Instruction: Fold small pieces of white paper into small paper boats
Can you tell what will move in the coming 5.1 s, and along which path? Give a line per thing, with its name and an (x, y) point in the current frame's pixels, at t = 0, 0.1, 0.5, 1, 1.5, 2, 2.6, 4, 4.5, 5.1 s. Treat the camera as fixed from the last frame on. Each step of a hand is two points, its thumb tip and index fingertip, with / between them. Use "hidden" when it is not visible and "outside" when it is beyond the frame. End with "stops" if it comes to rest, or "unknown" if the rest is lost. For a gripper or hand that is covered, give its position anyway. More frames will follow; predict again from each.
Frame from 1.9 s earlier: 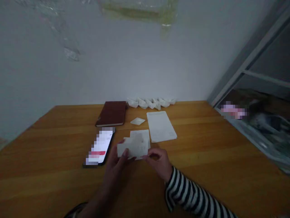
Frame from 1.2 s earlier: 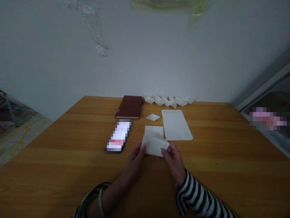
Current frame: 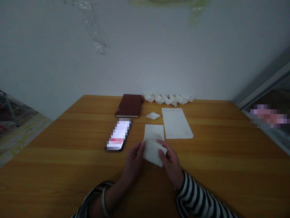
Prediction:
small white paper sheet: (154, 152) (153, 153) (153, 157) (155, 163) (156, 154) (154, 157) (156, 156) (155, 155) (156, 149) (159, 146)
left hand: (146, 143)/(149, 145) (146, 143)/(149, 146) (149, 145)/(151, 150) (152, 147)/(152, 148) (153, 147)/(153, 155) (152, 147)/(151, 149) (155, 151)/(154, 157) (152, 147)/(149, 156) (156, 154)/(151, 159) (151, 148)/(149, 154)
right hand: (159, 150)/(157, 141) (159, 150)/(155, 143) (155, 152)/(149, 148) (157, 152)/(152, 142) (162, 147)/(160, 136) (159, 149)/(154, 141) (161, 148)/(159, 137) (162, 148)/(160, 137) (164, 146)/(160, 135) (167, 143)/(161, 137)

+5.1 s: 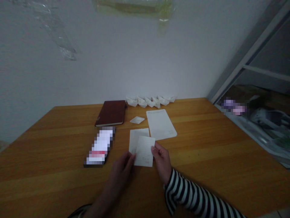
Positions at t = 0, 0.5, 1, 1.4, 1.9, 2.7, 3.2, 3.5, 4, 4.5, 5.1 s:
small white paper sheet: (145, 151) (143, 152) (138, 151) (140, 150) (140, 151) (141, 154) (143, 160) (144, 159) (144, 159) stops
left hand: (137, 155)/(135, 161) (133, 158)/(137, 155) (134, 154)/(131, 156) (134, 151)/(133, 147) (135, 151)/(134, 149) (135, 154)/(136, 150) (138, 157)/(139, 152) (138, 158)/(135, 159) (137, 157)/(135, 159) (140, 157)/(137, 161) (139, 156)/(140, 156)
right hand: (152, 146)/(146, 141) (148, 149)/(148, 137) (142, 157)/(142, 159) (144, 154)/(148, 159) (144, 154)/(150, 157) (145, 151)/(145, 153) (144, 154)/(143, 160) (145, 153)/(144, 159) (146, 153)/(144, 158) (145, 155)/(142, 159) (144, 155)/(142, 160)

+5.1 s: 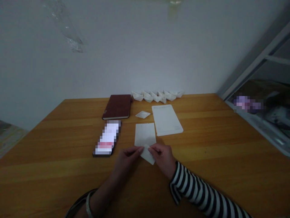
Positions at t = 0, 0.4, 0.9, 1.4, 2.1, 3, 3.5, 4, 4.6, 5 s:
small white paper sheet: (147, 154) (146, 157) (146, 154) (146, 154) (148, 150) (145, 155) (147, 158) (148, 163) (150, 155) (146, 155)
left hand: (144, 149)/(145, 150) (143, 149)/(144, 151) (143, 148)/(144, 151) (144, 149)/(145, 155) (148, 151)/(144, 159) (142, 148)/(142, 152) (144, 151)/(146, 156) (147, 151)/(150, 156) (152, 154)/(148, 164) (146, 150)/(145, 150)
right hand: (149, 149)/(147, 153) (146, 151)/(145, 155) (147, 149)/(148, 154) (148, 150)/(149, 156) (152, 146)/(152, 153) (147, 150)/(146, 157) (149, 147)/(144, 152) (146, 150)/(141, 158) (152, 145)/(145, 144) (148, 146)/(143, 142)

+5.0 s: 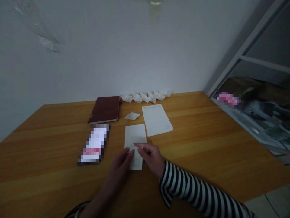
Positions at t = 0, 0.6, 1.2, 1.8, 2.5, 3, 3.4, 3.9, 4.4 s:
small white paper sheet: (136, 158) (138, 154) (135, 152) (132, 154) stops
left hand: (136, 152)/(136, 153) (136, 151)/(139, 152) (133, 149)/(135, 146) (132, 149)/(135, 147) (130, 148)/(135, 145) (129, 148)/(135, 149) (127, 148)/(133, 147) (129, 148)/(134, 144) (129, 148)/(135, 144)
right hand: (138, 149)/(133, 145) (140, 147)/(136, 141) (137, 150)/(134, 148) (137, 156)/(127, 149) (140, 156)/(130, 148) (138, 158)/(129, 152) (138, 160)/(129, 152) (139, 158)/(130, 151) (138, 160)/(128, 155)

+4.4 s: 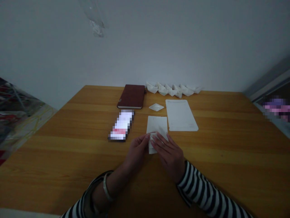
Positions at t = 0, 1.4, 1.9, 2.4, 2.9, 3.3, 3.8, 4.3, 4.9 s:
small white paper sheet: (153, 144) (157, 143) (155, 143) (155, 145) (157, 139) (155, 144) (159, 138) (159, 142) (161, 140)
left hand: (152, 136)/(157, 134) (155, 139)/(151, 126) (153, 138)/(149, 125) (155, 139)/(157, 139) (151, 133)/(153, 133) (154, 139)/(158, 140) (154, 140)/(159, 136) (158, 144)/(162, 138) (159, 144)/(162, 138)
right hand: (159, 150)/(150, 142) (159, 143)/(157, 152) (156, 148)/(150, 144) (154, 149)/(153, 155) (164, 141)/(159, 140) (161, 148)/(155, 145) (161, 143)/(161, 145) (161, 143)/(161, 145) (158, 144)/(157, 145)

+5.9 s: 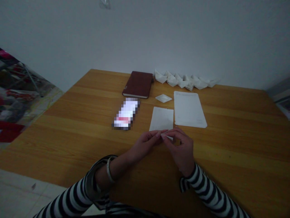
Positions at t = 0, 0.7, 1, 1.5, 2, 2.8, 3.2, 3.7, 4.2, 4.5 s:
left hand: (163, 133)/(171, 132) (166, 141)/(172, 132) (164, 138)/(172, 132) (164, 138)/(172, 132) (162, 135)/(170, 134) (165, 138)/(169, 132) (163, 135)/(166, 134) (164, 136)/(164, 134) (165, 137)/(171, 130) (165, 137)/(171, 130)

